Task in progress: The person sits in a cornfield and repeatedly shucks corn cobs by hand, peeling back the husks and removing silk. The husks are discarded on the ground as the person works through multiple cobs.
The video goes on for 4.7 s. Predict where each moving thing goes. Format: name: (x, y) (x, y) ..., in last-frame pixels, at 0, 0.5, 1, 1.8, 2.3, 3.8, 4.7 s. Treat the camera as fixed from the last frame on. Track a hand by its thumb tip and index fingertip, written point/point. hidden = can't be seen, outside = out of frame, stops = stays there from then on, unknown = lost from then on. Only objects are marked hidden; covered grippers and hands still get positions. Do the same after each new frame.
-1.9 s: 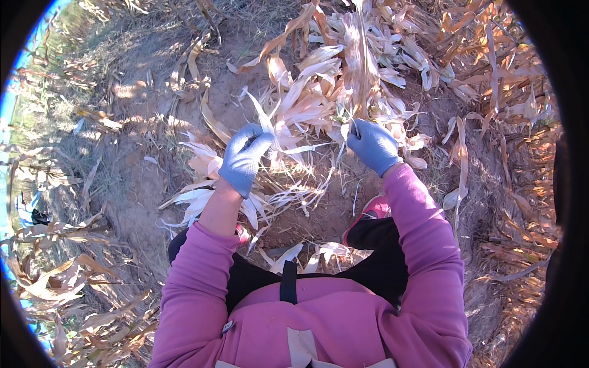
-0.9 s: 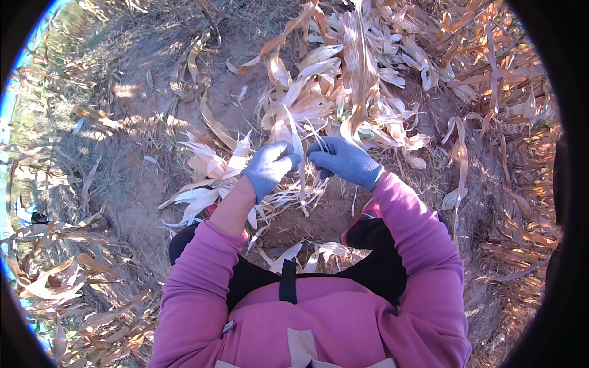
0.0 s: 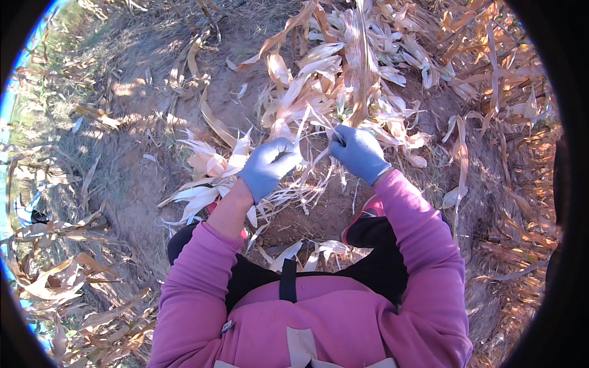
corn husk strips: (304, 145) (259, 136) (304, 142) (307, 142) (307, 145) (305, 137) (317, 145)
left hand: (296, 158)/(295, 158) (259, 137)/(259, 139) (295, 154)/(300, 154) (300, 160)/(301, 161) (300, 163)/(298, 162) (289, 149)/(289, 149) (302, 161)/(302, 162)
right hand: (334, 142)/(340, 143) (363, 125)/(365, 125) (309, 159)/(309, 155) (307, 161)/(311, 160) (305, 165)/(311, 161) (331, 144)/(337, 144) (317, 147)/(307, 145)

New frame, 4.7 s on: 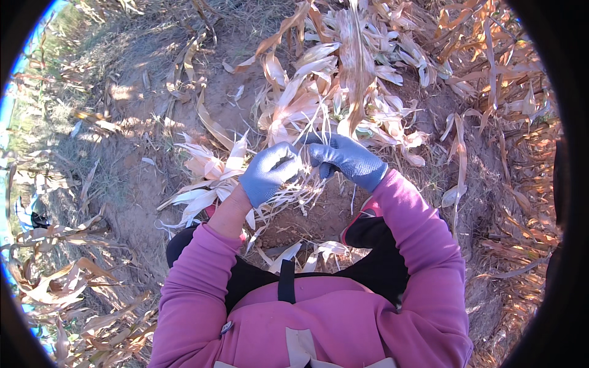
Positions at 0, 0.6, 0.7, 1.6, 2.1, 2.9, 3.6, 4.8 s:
corn husk strips: (311, 147) (317, 148) (326, 146) (312, 155) (312, 160) (285, 142) (294, 195) (284, 194)
left hand: (297, 164)/(296, 164) (303, 170)/(307, 164) (283, 152)/(285, 138) (297, 163)/(309, 157) (309, 169)/(314, 167) (286, 156)/(290, 167) (294, 202)/(287, 193) (237, 119)/(240, 108)
right hand: (310, 149)/(301, 148) (313, 138)/(311, 149) (325, 129)/(323, 139) (312, 144)/(303, 153) (307, 150)/(300, 155) (317, 153)/(316, 145) (339, 156)/(341, 146) (312, 176)/(312, 168)

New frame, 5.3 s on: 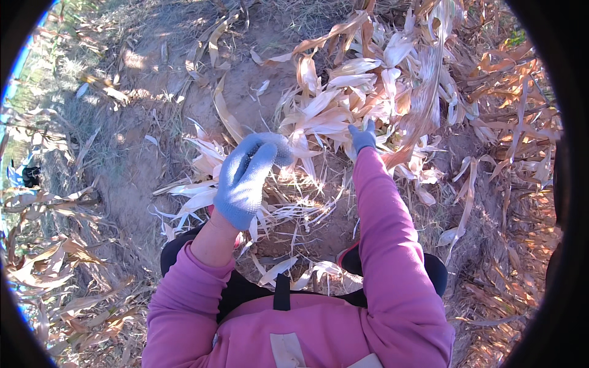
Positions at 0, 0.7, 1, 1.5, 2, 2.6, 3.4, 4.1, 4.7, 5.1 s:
cluster of dry corn husks: (316, 121) (344, 136) (355, 194) (300, 143) (301, 151) (336, 136) (268, 143) (282, 139) (281, 132) (298, 154)
left hand: (266, 147)/(282, 145) (319, 147)/(288, 114) (335, 173)/(323, 148) (265, 119)/(270, 113) (280, 133)/(286, 123) (291, 131)/(294, 123) (242, 125)/(251, 120) (250, 117)/(261, 104) (257, 121)/(268, 120) (285, 135)/(300, 138)
right hand: (351, 126)/(367, 121) (396, 115)/(394, 116) (398, 158)/(389, 160) (427, 152)/(424, 132) (343, 188)/(351, 157) (361, 174)/(368, 169) (339, 190)/(343, 187) (359, 160)/(356, 155) (358, 162)/(358, 153) (324, 191)/(332, 166)

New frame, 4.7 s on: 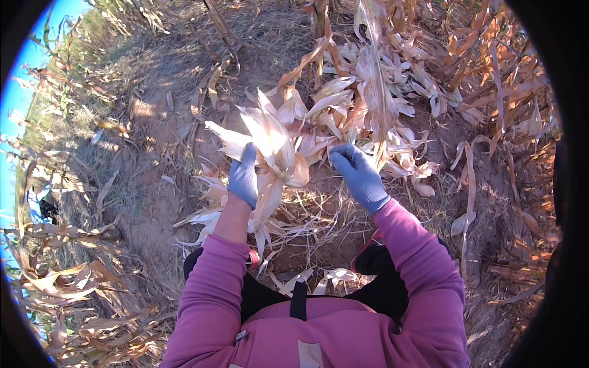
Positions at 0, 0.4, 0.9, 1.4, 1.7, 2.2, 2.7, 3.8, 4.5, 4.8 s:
cluster of dry corn husks: (271, 152) (286, 166) (293, 168) (306, 170) (321, 166) (323, 164) (318, 165) (308, 161) (310, 160) (301, 154)
broad corn husk leaves: hidden hidden hidden hidden hidden hidden hidden hidden (327, 158) (297, 189)
left hand: (250, 145)/(260, 144) (274, 153)/(287, 154) (280, 155)/(291, 154) (304, 168)/(301, 153) (295, 162)/(299, 149) (281, 156)/(270, 143) (307, 176)/(301, 156) (297, 165)/(286, 159) (308, 161)/(301, 157) (298, 158)/(293, 156)
right hand: (333, 160)/(333, 154) (311, 190)/(314, 170) (311, 193)/(318, 161) (318, 182)/(326, 160) (332, 171)/(334, 162) (339, 167)/(340, 157) (332, 172)/(330, 164) (327, 162)/(333, 170) (313, 169)/(316, 156) (295, 200)/(289, 194)

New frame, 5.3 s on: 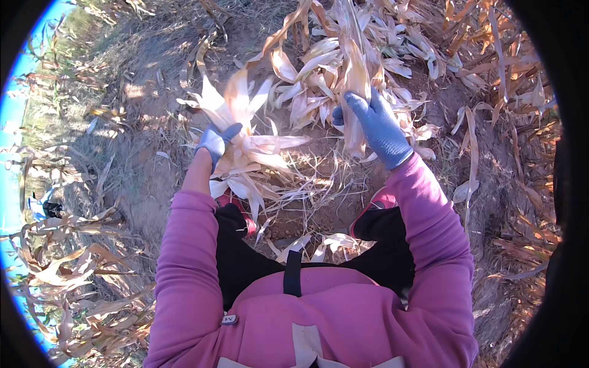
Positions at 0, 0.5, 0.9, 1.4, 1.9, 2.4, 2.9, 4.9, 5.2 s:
cluster of dry corn husks: (239, 129) (326, 183) stops
broad corn husk leaves: (355, 101) (331, 121) (317, 125) (302, 118) (300, 131) (302, 136) (305, 162) (278, 125) (287, 129)
left hand: (237, 128)/(226, 120) (283, 138)/(287, 135) (316, 132)/(317, 132) (301, 125)/(296, 132) (299, 132)/(297, 138) (303, 140)/(297, 150) (306, 165)/(297, 165) (270, 118)/(269, 120) (287, 123)/(286, 130)
right hand: (346, 103)/(340, 107) (323, 115)/(322, 114) (309, 118)/(308, 119) (311, 142)/(310, 137) (309, 142)/(310, 146) (314, 149)/(317, 156) (312, 161)/(316, 161) (394, 125)/(392, 124) (359, 129)/(355, 131)

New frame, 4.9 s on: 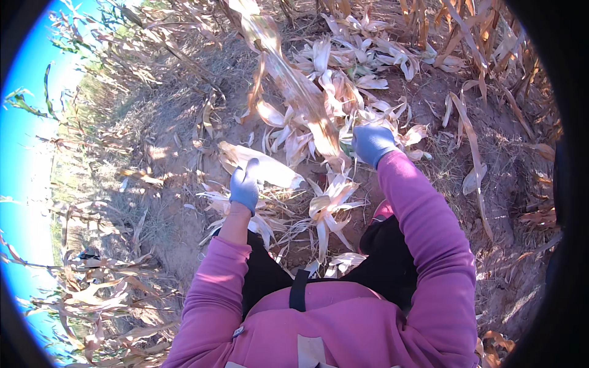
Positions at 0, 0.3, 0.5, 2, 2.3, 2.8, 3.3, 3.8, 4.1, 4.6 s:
broad corn husk leaves: (262, 167) (272, 168) (282, 173) (284, 169) (283, 167) (283, 170) (286, 170) (271, 166) (291, 170) (290, 173)
thin husk sliver: hidden (319, 143) (304, 150) (304, 148) (307, 152) (305, 146) (314, 147) (320, 139) (312, 152) (311, 154)
left hand: (253, 163)/(256, 164) (270, 164)/(273, 170) (280, 169)/(281, 179) (281, 171)/(286, 169) (278, 171)/(283, 173) (279, 170)/(286, 167) (278, 181)/(282, 173) (267, 166)/(266, 170) (281, 171)/(283, 172) (285, 173)/(289, 174)
right hand: (358, 140)/(359, 139) (323, 154)/(323, 156) (302, 168)/(305, 170) (286, 167)/(289, 172) (287, 170)/(290, 171) (285, 147)/(287, 161) (292, 155)/(293, 162) (298, 151)/(298, 156) (294, 168)/(298, 173) (295, 170)/(301, 175)

